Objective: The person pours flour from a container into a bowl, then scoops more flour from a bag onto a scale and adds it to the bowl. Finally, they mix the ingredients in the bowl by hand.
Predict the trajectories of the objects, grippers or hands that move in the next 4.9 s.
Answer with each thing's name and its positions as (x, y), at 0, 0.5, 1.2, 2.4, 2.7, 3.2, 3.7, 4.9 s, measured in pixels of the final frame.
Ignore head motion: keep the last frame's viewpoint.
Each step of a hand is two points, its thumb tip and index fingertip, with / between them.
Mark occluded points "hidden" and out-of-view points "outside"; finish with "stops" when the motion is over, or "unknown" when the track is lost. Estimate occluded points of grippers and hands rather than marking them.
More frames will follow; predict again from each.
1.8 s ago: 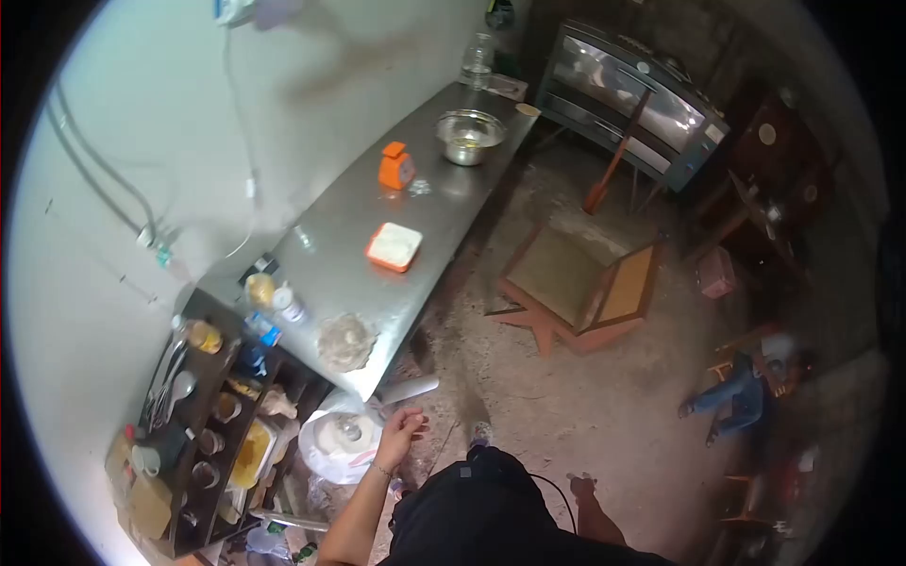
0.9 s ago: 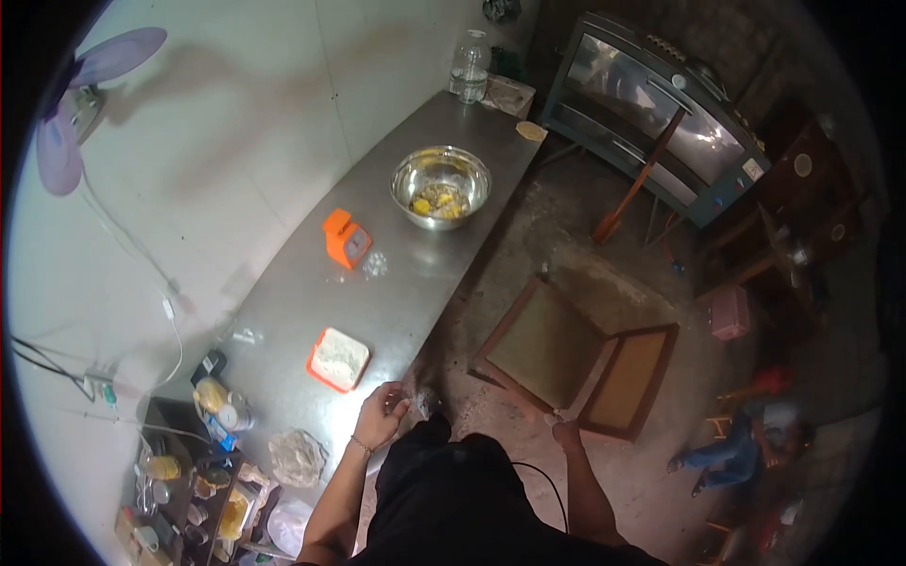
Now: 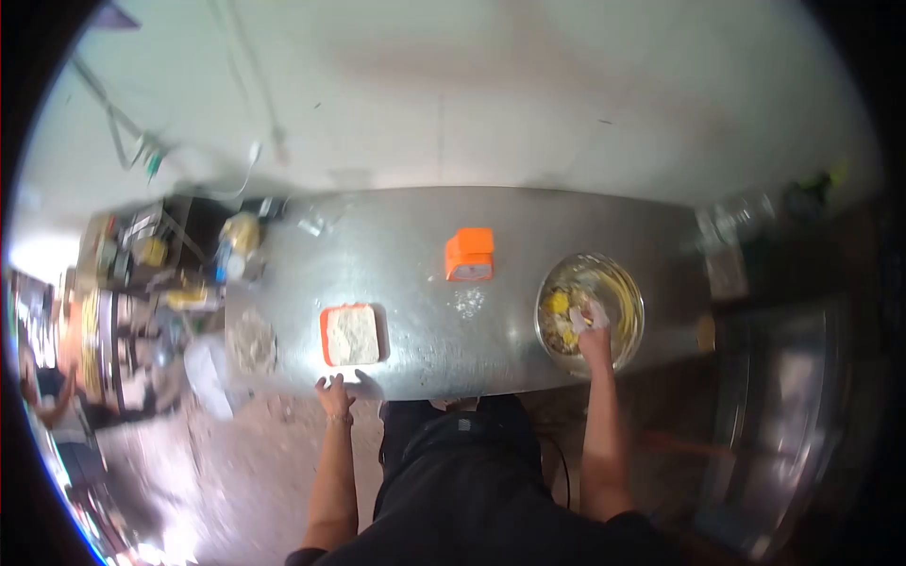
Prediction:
orange square plastic tray: (350, 334) (350, 337) (366, 327) (584, 303) stops
left hand: (338, 374)/(327, 378) (348, 363)/(349, 363) (357, 356)/(359, 356) (568, 316)/(561, 295) (572, 316)/(559, 294) (574, 318)/(561, 294) (576, 317)/(558, 294) (587, 318)/(565, 292)
right hand: (573, 311)/(587, 298) (618, 325)/(628, 310) (602, 327)/(612, 311) (610, 330)/(616, 317) (608, 327)/(612, 314) (598, 329)/(603, 313) (608, 329)/(611, 314) (628, 332)/(634, 317)

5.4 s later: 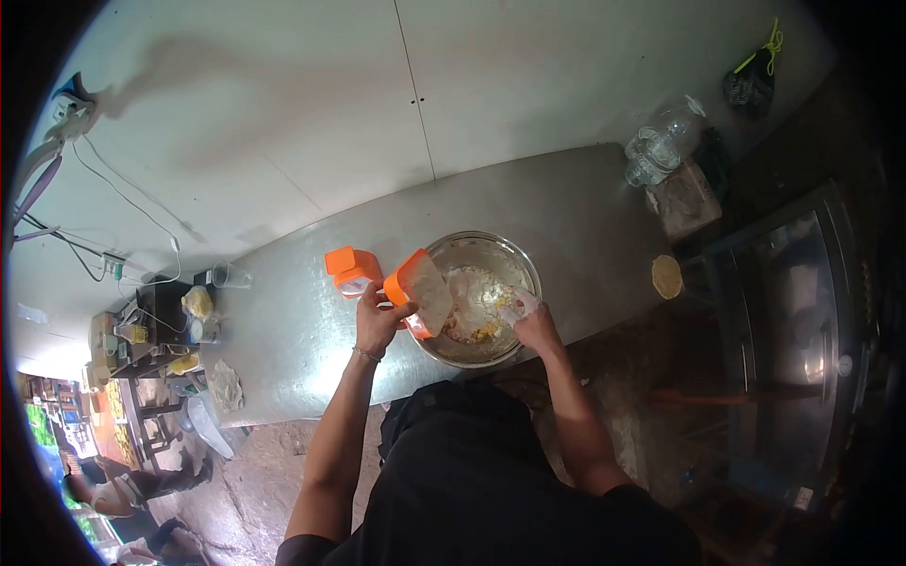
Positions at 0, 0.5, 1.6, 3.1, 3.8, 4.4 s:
orange square plastic tray: (419, 291) (430, 289) (457, 283) (452, 285) (466, 297) (445, 280)
left hand: (413, 307)/(395, 286) (440, 312)/(417, 277) (454, 314)/(449, 274) (445, 312)/(437, 267) (454, 328)/(461, 285) (450, 314)/(430, 271)
right hand: (501, 310)/(513, 291) (494, 307)/(505, 288) (494, 308)/(503, 289) (493, 299)/(473, 270) (479, 317)/(476, 293) (491, 325)/(492, 297)

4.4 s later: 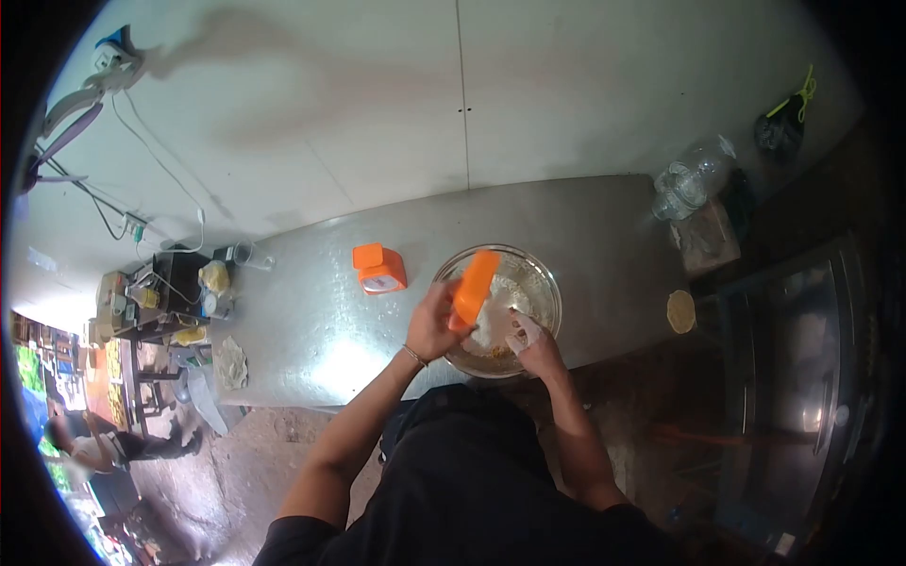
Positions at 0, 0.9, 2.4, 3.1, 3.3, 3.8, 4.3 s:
orange square plastic tray: (474, 289) (386, 253) (360, 248) (359, 245) (360, 245) (369, 249) (359, 244)
left hand: (475, 322)/(462, 278) (375, 281)/(361, 260) (351, 272)/(352, 268) (348, 272)/(360, 272) (349, 266)/(362, 268) (358, 273)/(365, 274) (349, 267)/(357, 268)

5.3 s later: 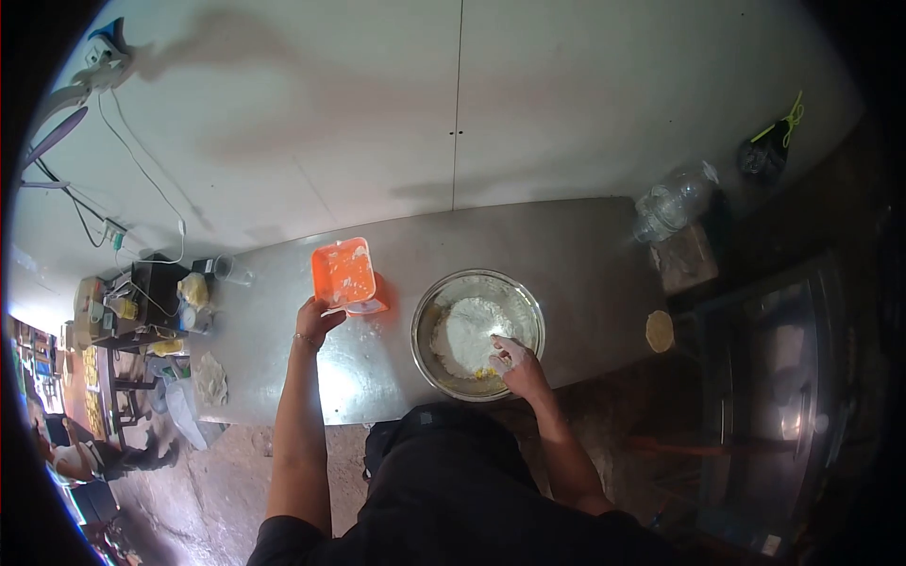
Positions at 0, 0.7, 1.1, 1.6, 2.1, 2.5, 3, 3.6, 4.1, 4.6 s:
left hand: (327, 303)/(332, 294) (314, 316)/(322, 317) (322, 355)/(326, 355) (292, 403)/(296, 401) (248, 460)/(252, 455) (248, 524)/(251, 520) (242, 519)/(247, 517) (204, 482)/(208, 482) (185, 440)/(189, 440) (202, 419)/(204, 418)
right hand: (493, 360)/(496, 338) (488, 358)/(489, 336) (478, 354)/(477, 333) (456, 343)/(449, 324) (339, 392)/(329, 374) (249, 443)/(241, 429) (200, 425)/(194, 416) (180, 396)/(175, 388) (177, 403)/(176, 392) (188, 411)/(187, 400)

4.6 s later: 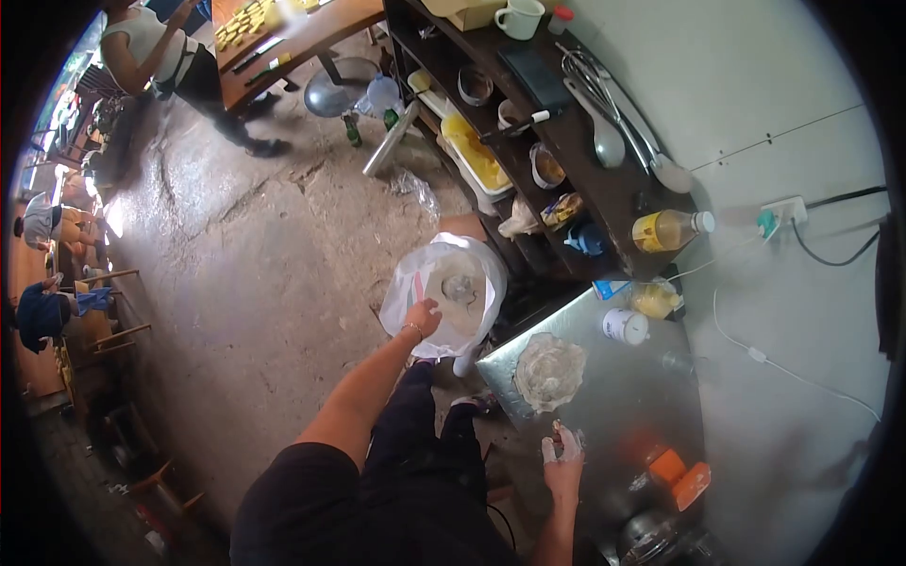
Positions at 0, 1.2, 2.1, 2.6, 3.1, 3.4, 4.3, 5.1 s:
metal flour scoop: (459, 290) (439, 283) (453, 286) (460, 288) (460, 308) (460, 316) (441, 308) (585, 435)
left hand: (439, 314)/(436, 305) (447, 296)/(435, 301) (459, 274)/(459, 270) (448, 297)/(445, 299) (451, 310)/(443, 313) (444, 316)/(433, 322) (407, 323)/(401, 338) (536, 448)/(538, 446)
right hand: (551, 442)/(559, 425) (551, 425)/(558, 410) (534, 437)/(543, 422) (527, 434)/(535, 419) (524, 426)/(532, 411) (536, 434)/(546, 417) (565, 508)/(579, 497) (550, 560)/(561, 556)

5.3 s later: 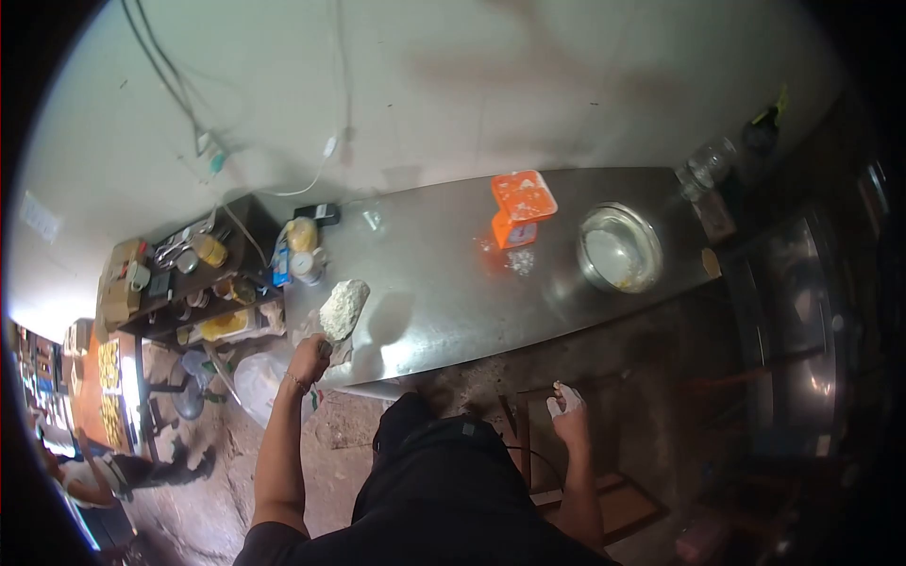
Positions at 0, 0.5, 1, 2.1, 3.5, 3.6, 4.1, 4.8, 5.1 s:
metal flour scoop: (343, 310) (450, 219) (502, 185) (518, 189) (529, 188) (528, 186) (515, 181) (494, 172) (326, 303)
left hand: (329, 352)/(329, 353) (423, 233)/(413, 255) (479, 196)/(472, 213) (496, 185)/(492, 190) (531, 175)/(521, 176) (530, 174)/(522, 173) (538, 180)/(530, 174) (478, 179)/(473, 214) (323, 324)/(346, 342)
right hand: (553, 400)/(559, 385) (580, 408)/(589, 398) (598, 370)/(604, 361) (616, 361)/(620, 352) (610, 357)/(613, 349) (609, 356)/(612, 347) (607, 355)/(609, 346) (596, 344)/(597, 333) (557, 342)/(556, 330)

